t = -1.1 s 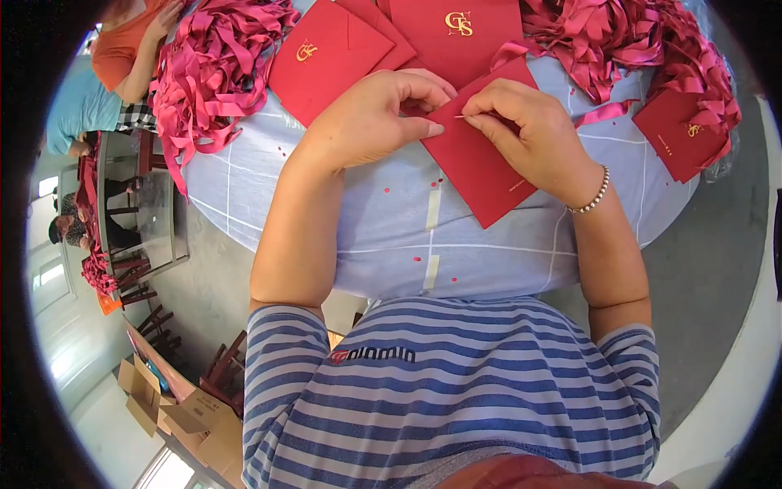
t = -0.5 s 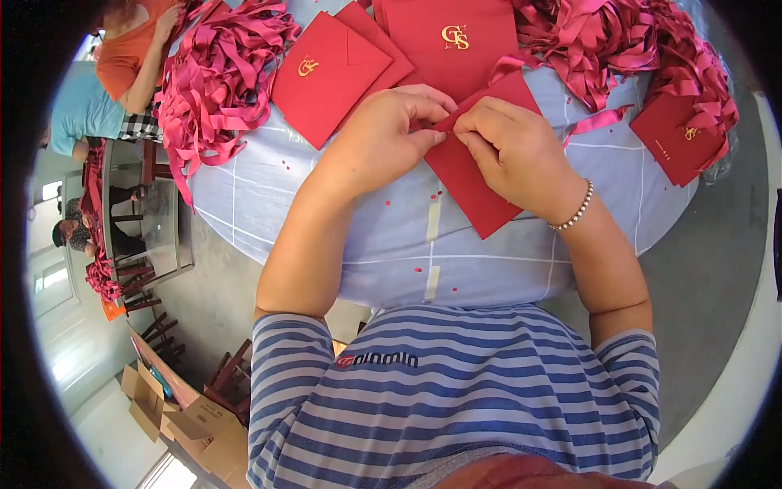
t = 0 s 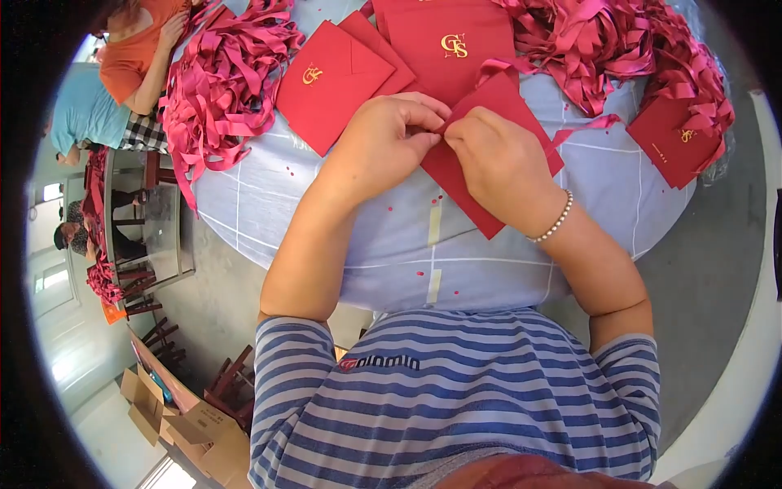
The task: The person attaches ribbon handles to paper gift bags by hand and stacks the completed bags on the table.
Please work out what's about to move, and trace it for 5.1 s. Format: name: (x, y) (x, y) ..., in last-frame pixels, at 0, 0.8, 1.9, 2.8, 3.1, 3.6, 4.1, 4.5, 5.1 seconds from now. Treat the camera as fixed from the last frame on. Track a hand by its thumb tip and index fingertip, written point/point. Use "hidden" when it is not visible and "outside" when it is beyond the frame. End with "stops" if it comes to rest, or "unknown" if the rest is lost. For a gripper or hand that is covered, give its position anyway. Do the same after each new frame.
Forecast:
red paper gift bag with gold logo: (486, 159) (505, 162) (499, 208) (497, 197) (498, 205) (477, 168) (464, 176) stops
pink satin ribbon handle: (572, 131) (586, 154) (610, 175) (494, 189) (494, 189) (485, 157) (501, 112) (496, 113) (480, 163)
left hand: (428, 141)/(444, 127) (444, 146)/(458, 133) (437, 185)/(446, 176) (446, 141)/(452, 122) (473, 155)/(471, 137) (437, 121)/(438, 120) (437, 116)/(444, 109) (440, 126)/(446, 114) (448, 135)/(449, 118)
right hand: (457, 151)/(461, 143) (469, 151)/(465, 126) (471, 200)/(488, 178) (495, 143)/(501, 130) (510, 165)/(523, 145) (531, 159)/(531, 151) (600, 75)/(591, 54) (593, 57)/(574, 32) (491, 125)/(477, 99)

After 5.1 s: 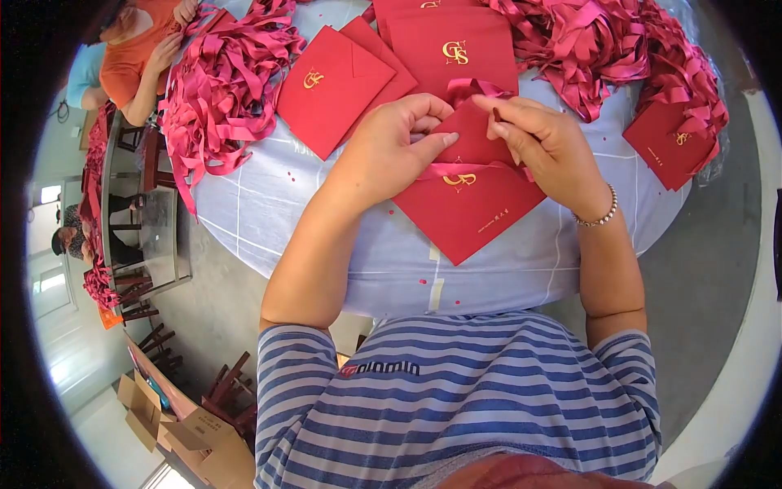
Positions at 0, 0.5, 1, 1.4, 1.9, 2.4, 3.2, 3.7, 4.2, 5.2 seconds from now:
red paper gift bag with gold logo: (466, 186) (465, 188) (465, 189) (465, 192) (461, 211) (467, 199) (473, 238) (438, 220) (445, 235) (479, 217)
pink satin ribbon handle: (483, 167) (470, 173) (470, 175) (467, 183) (463, 200) (471, 186) (492, 238) (442, 233) (453, 239) (473, 171)
left hand: (450, 140)/(451, 123) (454, 141)/(450, 122) (455, 141)/(454, 122) (450, 138)/(450, 123) (456, 149)/(455, 148) (444, 132)/(454, 126) (464, 183)/(476, 179) (418, 143)/(413, 144) (417, 156)/(407, 157) (443, 158)/(432, 155)
right hand: (493, 130)/(479, 105) (482, 141)/(486, 134) (482, 142)/(485, 131) (479, 140)/(483, 137) (479, 156)/(485, 156) (473, 135)/(476, 116) (493, 168)/(496, 168) (474, 170)/(478, 159) (458, 171)/(462, 163) (487, 141)/(519, 147)

